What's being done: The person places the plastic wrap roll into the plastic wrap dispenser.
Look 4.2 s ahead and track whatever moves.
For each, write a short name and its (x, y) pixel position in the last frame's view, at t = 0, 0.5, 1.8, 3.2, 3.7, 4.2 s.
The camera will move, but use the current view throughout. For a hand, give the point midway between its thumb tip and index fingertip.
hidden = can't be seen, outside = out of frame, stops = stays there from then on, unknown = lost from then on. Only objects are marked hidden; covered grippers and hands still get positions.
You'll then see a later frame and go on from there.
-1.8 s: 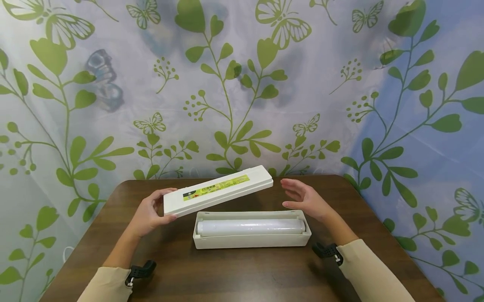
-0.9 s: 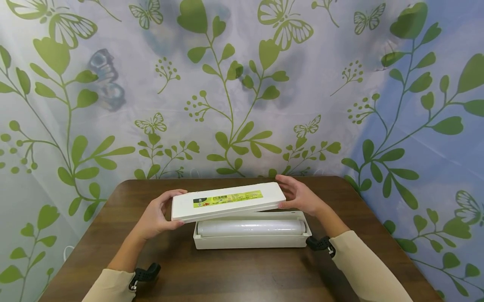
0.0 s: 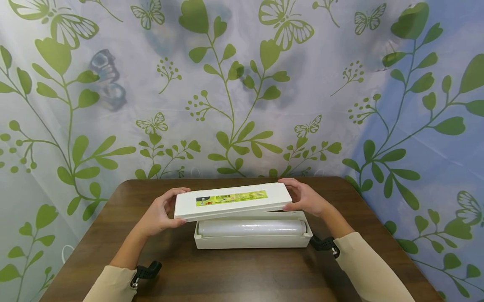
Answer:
white dispenser lid with green label: (233, 200) (238, 202) (250, 209) (251, 216) stops
left hand: (190, 206) (195, 205) (206, 212) (206, 220) stops
right hand: (284, 196) (290, 199) (301, 210) (302, 216) stops

